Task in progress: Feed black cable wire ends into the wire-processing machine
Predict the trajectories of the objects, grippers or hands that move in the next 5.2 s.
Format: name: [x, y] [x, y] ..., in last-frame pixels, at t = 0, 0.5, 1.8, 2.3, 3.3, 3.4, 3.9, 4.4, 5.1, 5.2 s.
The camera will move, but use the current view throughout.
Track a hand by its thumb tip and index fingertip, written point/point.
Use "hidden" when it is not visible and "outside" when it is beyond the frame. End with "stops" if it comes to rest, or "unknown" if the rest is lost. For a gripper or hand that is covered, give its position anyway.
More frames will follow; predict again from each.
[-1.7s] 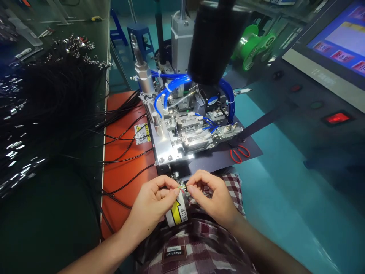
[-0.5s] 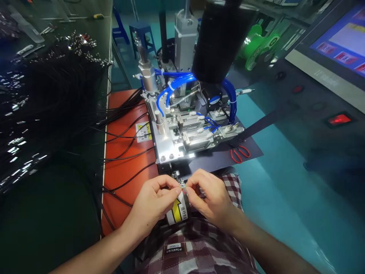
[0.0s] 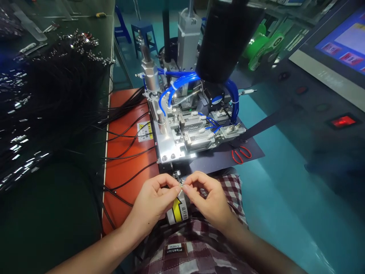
black cable with stripped wire ends: [119, 198] [120, 195] [123, 182] stops
left hand: [183, 184]/[178, 192] [185, 188]/[184, 188] [165, 180]/[174, 176] [168, 180]/[174, 176] [171, 181]/[177, 174] [171, 181]/[177, 174] [170, 181]/[176, 174] stops
right hand: [185, 186]/[186, 189] [182, 182]/[186, 190] [180, 170]/[183, 175] [180, 170]/[184, 175] [185, 171]/[185, 176] [184, 171]/[185, 176] [182, 170]/[184, 176] [185, 169]/[186, 177] [180, 169]/[183, 175] [181, 167]/[183, 174]

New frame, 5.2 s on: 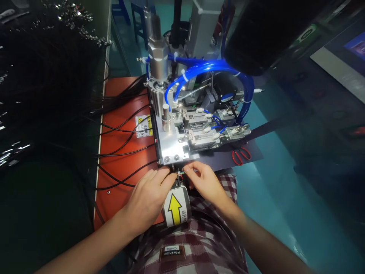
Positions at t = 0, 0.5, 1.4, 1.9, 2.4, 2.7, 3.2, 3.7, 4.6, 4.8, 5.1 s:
black cable with stripped wire ends: [118, 181] [117, 180] [117, 183] [117, 183] [117, 183] [118, 183] [119, 183] [116, 186] [120, 165] stops
black cable with stripped wire ends: hidden hidden hidden hidden hidden hidden hidden hidden hidden [129, 256] [125, 246]
left hand: [170, 183]/[176, 178] [168, 183]/[176, 178] [167, 184]/[176, 176] [170, 186]/[177, 176] [170, 185]/[178, 176] [168, 186]/[179, 176] [169, 185]/[180, 176] [147, 205]/[156, 183] [144, 182]/[150, 164] [132, 234]/[141, 236] unknown
right hand: [183, 168]/[183, 175] [184, 168]/[184, 174] [184, 171]/[186, 179] [182, 168]/[185, 176] [182, 167]/[184, 177] [182, 168]/[184, 176] [184, 166]/[185, 175] [181, 167]/[183, 176] [201, 166]/[196, 175] [207, 169]/[202, 178] [208, 170]/[203, 180]

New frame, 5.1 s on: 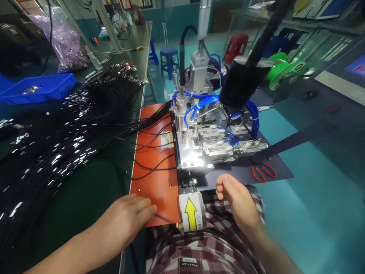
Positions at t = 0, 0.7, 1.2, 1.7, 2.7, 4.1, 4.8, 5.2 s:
black cable with stripped wire ends: [153, 226] [149, 195] [151, 191] [149, 190] [148, 194] stops
right hand: [221, 177]/[217, 186] [211, 193]/[207, 196] [210, 190]/[211, 198] [211, 179]/[207, 190] [206, 190]/[206, 195] [207, 186]/[205, 192] [201, 188]/[202, 193] [201, 186]/[203, 192]

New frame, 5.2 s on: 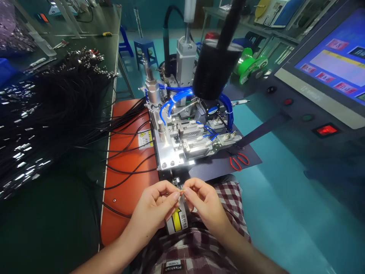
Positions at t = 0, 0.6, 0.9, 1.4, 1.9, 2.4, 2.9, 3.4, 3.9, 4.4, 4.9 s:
black cable with stripped wire ends: [118, 212] [118, 211] [119, 211] [120, 210] [118, 210] [120, 208] [121, 206] [121, 208] [122, 208] [120, 207] [122, 204]
right hand: [183, 188]/[185, 194] [186, 188]/[189, 195] [184, 192]/[185, 199] [180, 196]/[181, 203] [185, 192]/[185, 196] [187, 194]/[187, 198] [190, 186]/[187, 186] [185, 183]/[184, 188] [184, 183]/[186, 189] [184, 191]/[186, 195] [189, 191]/[190, 198]

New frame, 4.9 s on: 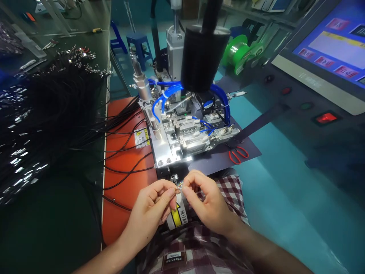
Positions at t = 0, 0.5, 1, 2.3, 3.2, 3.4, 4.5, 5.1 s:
left hand: [178, 187]/[178, 198] [177, 186]/[178, 197] [177, 186]/[178, 194] [182, 196]/[182, 202] [183, 192]/[179, 195] [182, 192]/[178, 195] [185, 193]/[180, 196] [178, 188]/[175, 194]
right hand: [185, 188]/[187, 195] [186, 184]/[186, 190] [182, 184]/[183, 191] [182, 188]/[184, 194] [186, 183]/[184, 186] [185, 190]/[179, 188] [189, 182]/[187, 188] [179, 193]/[180, 202]

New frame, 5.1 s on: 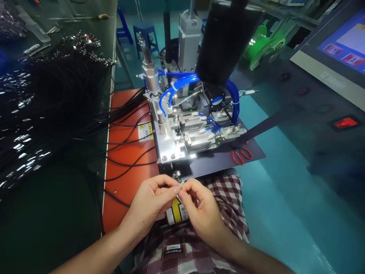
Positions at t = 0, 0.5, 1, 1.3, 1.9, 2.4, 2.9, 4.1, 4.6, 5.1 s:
left hand: [181, 185]/[178, 191] [186, 188]/[180, 194] [183, 190]/[182, 194] [184, 191]/[184, 192] [185, 203]/[183, 207] [187, 200]/[187, 201] [187, 194]/[188, 201] [187, 195]/[187, 200] [183, 187]/[182, 192] [180, 187]/[178, 192]
right hand: [181, 190]/[182, 199] [185, 186]/[180, 184] [191, 189]/[178, 189] [189, 187]/[187, 190] [194, 197]/[192, 203] [189, 200]/[198, 202] [192, 190]/[194, 198] [188, 186]/[187, 189] [184, 182]/[185, 189] [179, 194]/[180, 198]

